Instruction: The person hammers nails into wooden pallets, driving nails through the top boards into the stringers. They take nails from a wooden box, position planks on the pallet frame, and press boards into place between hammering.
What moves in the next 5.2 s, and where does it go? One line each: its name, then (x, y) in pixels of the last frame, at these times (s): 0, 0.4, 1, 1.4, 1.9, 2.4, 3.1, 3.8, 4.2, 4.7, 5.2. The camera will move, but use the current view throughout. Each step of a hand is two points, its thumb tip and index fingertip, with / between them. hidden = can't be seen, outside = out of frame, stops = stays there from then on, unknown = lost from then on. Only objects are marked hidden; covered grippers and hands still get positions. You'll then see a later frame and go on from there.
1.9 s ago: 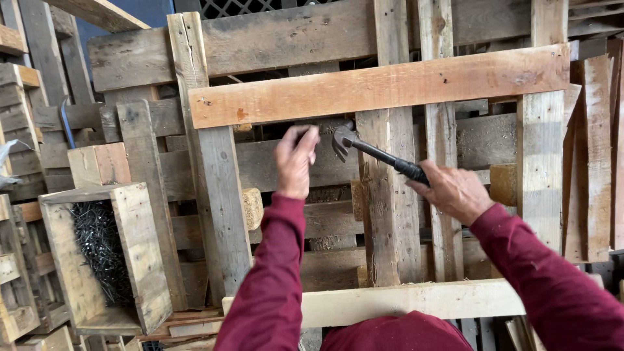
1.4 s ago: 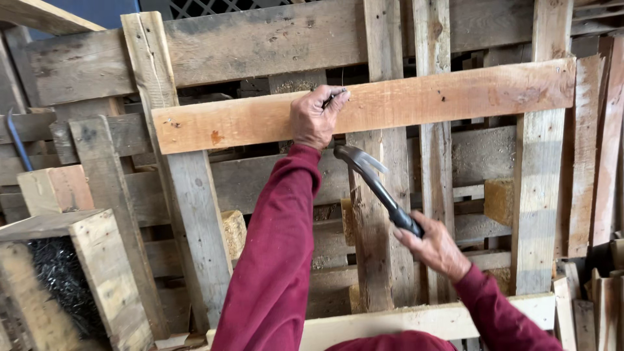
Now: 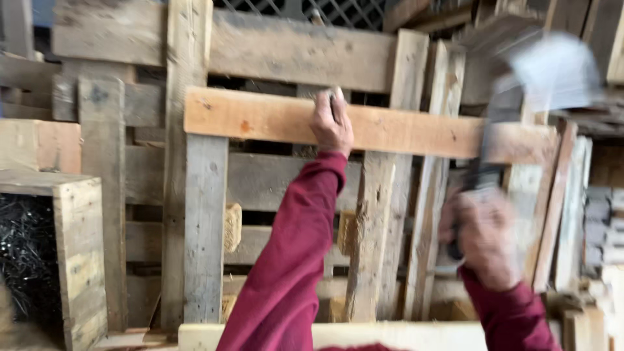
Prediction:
claw hammer with black grip: (492, 141) (417, 162) (442, 158) (415, 158) (325, 146) (278, 108) (319, 90) (261, 124) (305, 104) (327, 149) (278, 124)
handful of nails: (331, 99) (335, 93) (328, 100) (296, 113) (195, 115) (201, 115) (182, 120) (173, 133) (168, 137) (209, 102) (215, 102)
left hand: (335, 91)/(337, 90) (337, 92)/(336, 81) (335, 87)/(334, 91) (310, 104)/(310, 101) (207, 107)/(205, 103) (214, 104)/(207, 97) (174, 115)/(167, 106) (169, 124)/(174, 126) (158, 123)/(166, 127) (219, 91)/(217, 89) (235, 95)/(231, 89)
right hand: (465, 197)/(454, 203) (427, 203)/(418, 204) (431, 210)/(425, 213) (410, 193)/(409, 203) (336, 183)/(340, 183) (302, 151)/(310, 159) (340, 135)/(324, 135) (287, 143)/(298, 149) (294, 140)/(296, 142) (323, 187)/(333, 185) (299, 159)/(312, 167)

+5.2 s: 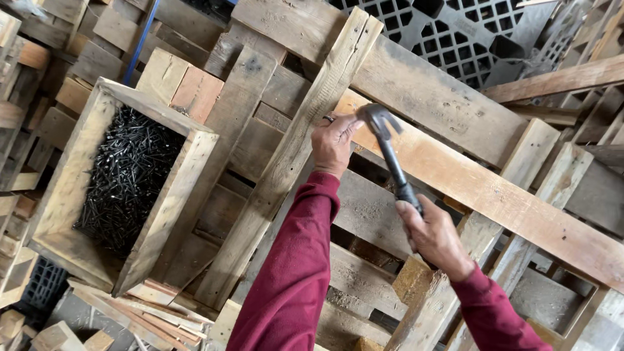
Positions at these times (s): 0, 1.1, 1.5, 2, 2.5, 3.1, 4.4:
claw hammer with black grip: (394, 166) (461, 130) (396, 162) (391, 187) (510, 282) (487, 272) (556, 307)
handful of nails: (336, 121) (299, 125) (292, 126) (308, 145) (459, 224) (468, 208) (449, 155)
left hand: (358, 122)/(357, 116) (294, 121)/(294, 115) (296, 120)/(291, 116) (299, 131)/(303, 128) (463, 212)/(458, 212) (471, 196)/(475, 200) (469, 151)/(452, 143)
right hand: (404, 206)/(406, 217) (461, 180)/(448, 186) (408, 193)/(406, 193) (394, 228)/(394, 231) (495, 311)/(484, 319) (477, 300)/(467, 303) (523, 320)/(509, 321)

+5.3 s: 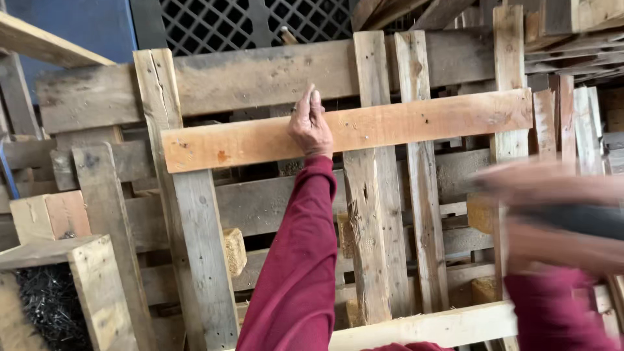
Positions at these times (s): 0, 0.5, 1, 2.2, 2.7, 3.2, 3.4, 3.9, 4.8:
claw hammer with black grip: (575, 216) (430, 176) (519, 165) (537, 178) outside outside outside outside (575, 175)
handful of nails: (310, 109) (289, 118) (455, 147) (480, 116) (461, 99) (459, 101) (462, 101) (456, 98) (478, 105)
left hand: (314, 95)/(311, 87) (280, 101)/(285, 102) (455, 135)/(453, 133) (492, 121)/(493, 115) (467, 100)/(471, 96) (466, 93)/(460, 79) (471, 92)/(461, 74) (466, 93)/(459, 94) (490, 106)/(482, 94)
right hand: (448, 210)/(447, 211) (421, 210)/(420, 214) (508, 196)/(495, 189) (540, 220)/(520, 223) outside outside (596, 206)/(575, 204) (607, 222)/(586, 215) (547, 206)/(534, 210)

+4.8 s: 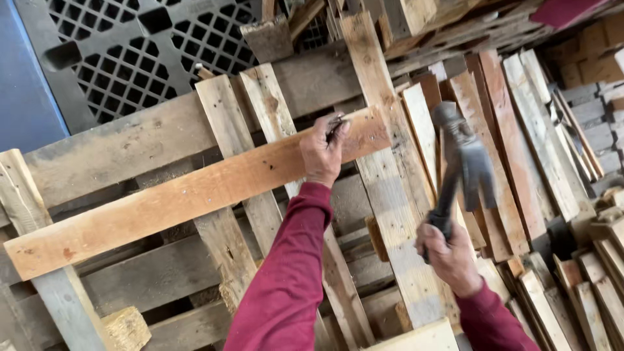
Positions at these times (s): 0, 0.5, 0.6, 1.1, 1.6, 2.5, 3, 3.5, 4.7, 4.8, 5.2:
claw hammer with black grip: (451, 180) (413, 175) (394, 174) (397, 170) (394, 178) (575, 171) (568, 216) (397, 178) outside outside outside
handful of nails: (335, 125) (342, 129) (341, 131) (293, 128) (299, 125) (296, 125) (297, 121) (294, 121) hidden hidden hidden
left hand: (347, 124)/(338, 112) (356, 133)/(355, 128) (357, 131)/(357, 125) (303, 129)/(290, 114) (306, 128)/(296, 114) (303, 127)/(297, 116) (302, 124)/(300, 114) (299, 120)/(297, 114) outside outside outside
right hand: (425, 221)/(422, 224) (409, 222)/(407, 222) (411, 219)/(411, 224) (428, 203)/(422, 210) (416, 206)/(412, 217) (560, 218)/(513, 208) (539, 233)/(492, 199) (411, 196)/(411, 206) outside outside outside

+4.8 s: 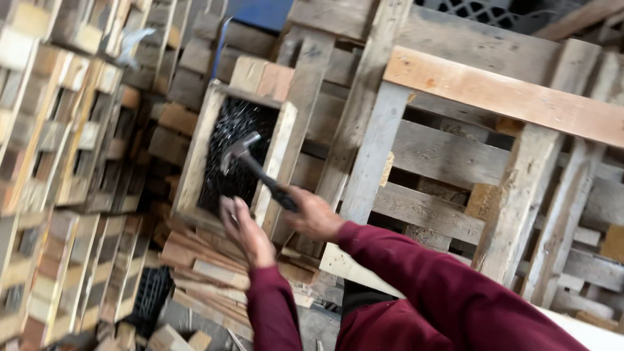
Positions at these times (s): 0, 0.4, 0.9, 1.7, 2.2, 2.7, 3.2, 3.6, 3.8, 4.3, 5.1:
claw hammer with black grip: (259, 174) (277, 188) hidden hidden hidden hidden hidden hidden hidden hidden hidden
rough reddish-brown plank: (622, 263) (622, 263) (622, 263) (622, 263) (622, 263) (593, 312) outside outside stops
pale cracked plank: (603, 217) (603, 217) (603, 217) (603, 217) (603, 217) (603, 217) (603, 217) (531, 281) (554, 298) outside outside
orange-brown plank with rough edge: hidden hidden hidden (617, 277) (617, 277) (567, 272) (540, 286) (541, 273) (554, 288) (585, 311) (527, 283)
yellowish-tan plank: hidden hidden hidden hidden hidden hidden (562, 299) (562, 299) (573, 306) (612, 341) (579, 297)
left hand: (236, 200)/(223, 195) (361, 249)/(342, 223) (504, 331)/(510, 313) (490, 319)/(483, 302) outside (529, 328)/(499, 318) outside/(563, 335) (510, 298)/(482, 290) (539, 309)/(506, 297) (588, 327)/(551, 310) (496, 304)/(479, 297)
right hand: (283, 215)/(279, 183) (377, 232)/(372, 224) (506, 331)/(521, 323) (511, 346)/(515, 330) outside outside outside outside/(522, 338) outside/(547, 346) outside (522, 337)/(515, 328)

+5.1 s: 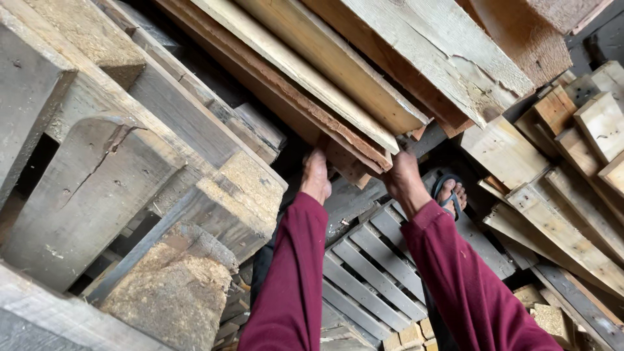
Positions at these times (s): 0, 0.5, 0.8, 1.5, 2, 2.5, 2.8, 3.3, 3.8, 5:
orange-brown plank with rough edge: (283, 88) (282, 55) (258, 30) (246, 47) (262, 55) (247, 10) (265, 24) (262, 46) (320, 48) (300, 107)
yellowish-tan plank: (336, 68) (336, 68) (336, 68) (269, 17) outside stops
thin cream plank: (297, 76) (309, 39) (294, 16) (259, 44) (263, 23) outside outside (268, 20) outside (269, 101)
smooth pinkish plank: (283, 112) (244, 75) (237, 52) (232, 61) (246, 59) (234, 31) (244, 39) (233, 47) (229, 76) (270, 148)
left hand: (325, 139)/(322, 140) (324, 142)/(323, 142) (335, 126)/(349, 115) (353, 125)/(317, 136) (295, 147)/(315, 139) (324, 120)/(323, 108) (357, 100)/(358, 89) (343, 136)/(333, 103) (332, 166)/(343, 151) (362, 246)/(367, 202)
right hand: (391, 137)/(383, 128) (415, 169)/(420, 158) (361, 118)/(367, 106) (377, 116)/(387, 113) (324, 172)/(347, 87) (354, 144)/(366, 80) (369, 148)/(378, 84) (354, 170)/(363, 100) (410, 149)/(398, 89) (401, 262)/(384, 228)

